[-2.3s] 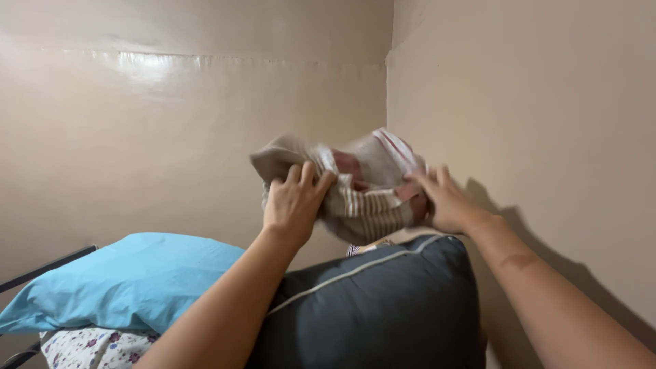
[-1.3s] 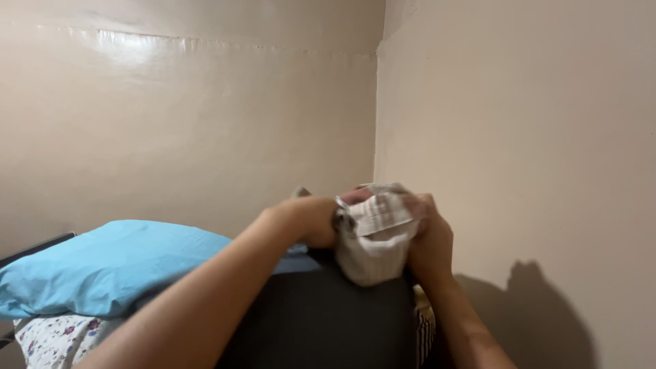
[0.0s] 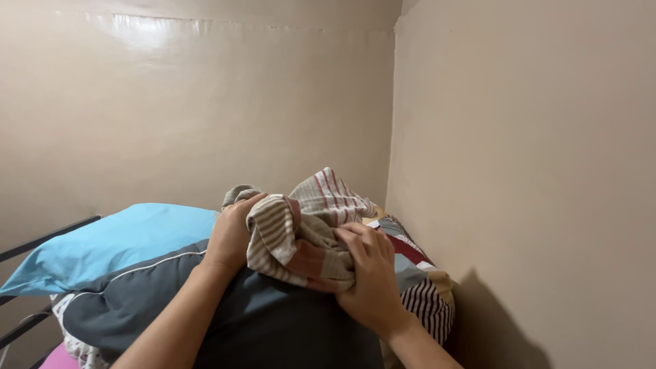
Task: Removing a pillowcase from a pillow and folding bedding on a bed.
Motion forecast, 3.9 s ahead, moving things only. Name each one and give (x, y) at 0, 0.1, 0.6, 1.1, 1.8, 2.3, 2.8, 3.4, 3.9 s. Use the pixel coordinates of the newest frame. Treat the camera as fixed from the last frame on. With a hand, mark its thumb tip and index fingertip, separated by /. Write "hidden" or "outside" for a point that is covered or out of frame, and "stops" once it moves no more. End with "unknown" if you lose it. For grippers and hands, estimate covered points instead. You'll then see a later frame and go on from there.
beige and red striped pillowcase: (302, 234) (299, 237) (316, 226) (332, 234) (302, 231) (308, 226) (295, 204) (322, 202) (302, 211)
dark gray pillow with white piping: (261, 313) (258, 318) (262, 313) (261, 318) (251, 324) (254, 331) (278, 319) (323, 303) (315, 322)
left hand: (275, 219)/(275, 200) (281, 226)/(276, 196) (293, 226)/(287, 201) (302, 223)/(283, 195) (241, 236)/(242, 210) (250, 221)/(253, 206) (189, 221)/(219, 191) (264, 229)/(253, 211) (282, 248)/(285, 226)
right hand: (335, 277)/(338, 231) (305, 287)/(320, 230) (349, 241)/(342, 215) (393, 228)/(392, 223) (366, 232)/(368, 225) (203, 305)/(229, 257) (266, 264)/(262, 215) (237, 279)/(241, 236) (304, 254)/(299, 232)

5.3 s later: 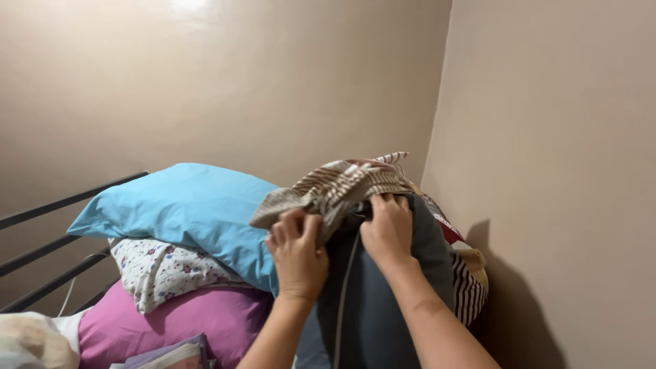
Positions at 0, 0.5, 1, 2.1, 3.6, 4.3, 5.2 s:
beige and red striped pillowcase: (333, 190) (329, 192) (326, 205) (302, 211) (336, 231) (324, 239) (287, 244)
dark gray pillow with white piping: (369, 297) (357, 300) (350, 308) (338, 317) (338, 329) (343, 340) (311, 347)
left hand: (313, 246)/(314, 217) (331, 222)/(319, 193) (339, 254)/(351, 232) (354, 226)/(322, 232) (319, 255)/(322, 240) (361, 262)/(354, 244) (342, 260)/(333, 246)
right hand: (375, 220)/(372, 195) (341, 237)/(353, 207) (326, 246)/(329, 231) (315, 255)/(315, 253) (319, 283)/(324, 283) (345, 294)/(375, 259) (321, 275)/(326, 264)

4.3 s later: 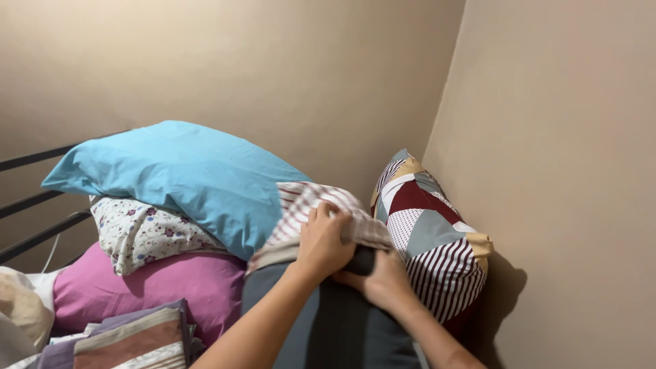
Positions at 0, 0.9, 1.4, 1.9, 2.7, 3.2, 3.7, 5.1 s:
beige and red striped pillowcase: (318, 217) (278, 220) (264, 225) (255, 214) (278, 218) (263, 216) (306, 275) (294, 280)
dark gray pillow with white piping: (333, 323) (300, 326) (295, 335) (289, 345) (302, 335) (268, 319) (307, 347) outside
left hand: (356, 243)/(350, 224) (336, 241)/(328, 225) (314, 212)/(310, 215) (331, 203)/(318, 198) (335, 236)/(330, 224) (285, 240)/(282, 198) (256, 294)/(257, 275) (342, 298)/(339, 290)
right hand: (338, 276)/(372, 241) (314, 253)/(319, 243) (293, 262)/(299, 249) (281, 263)/(287, 242) (316, 265)/(317, 253) (315, 228)/(319, 231) (266, 312)/(269, 291) (319, 325)/(345, 298)

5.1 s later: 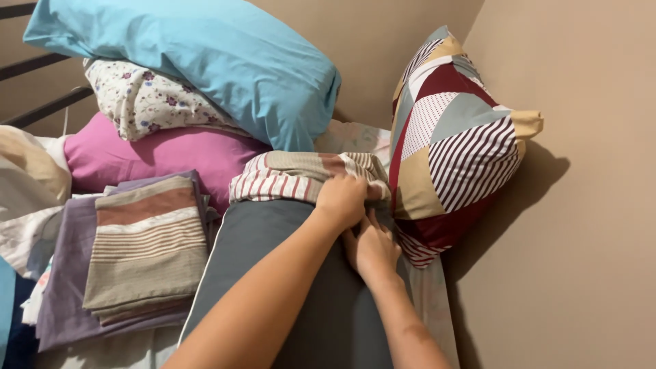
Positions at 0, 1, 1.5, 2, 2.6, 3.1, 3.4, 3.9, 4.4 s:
beige and red striped pillowcase: (308, 178) (273, 167) (292, 5) outside (302, 65) (331, 76) (350, 74) (405, 0) (343, 86)
dark gray pillow with white piping: (302, 287) (297, 295) (332, 251) (325, 220) (305, 178) (322, 210) (342, 201) (364, 183) (335, 214)
left hand: (360, 200)/(357, 191) (335, 207)/(323, 187) (342, 101)/(312, 53) (314, 35)/(305, 4) (271, 98)/(270, 77) (363, 130)/(348, 109) (360, 120)/(367, 105) (416, 68)/(386, 16) (335, 108)/(337, 87)
right hand: (335, 224)/(363, 200) (372, 218)/(376, 220) (451, 83)/(444, 106) (430, 26)/(427, 56) (295, 134)/(295, 113) (336, 152)/(335, 138) (383, 134)/(397, 125) (434, 71)/(434, 86) (336, 162)/(356, 125)

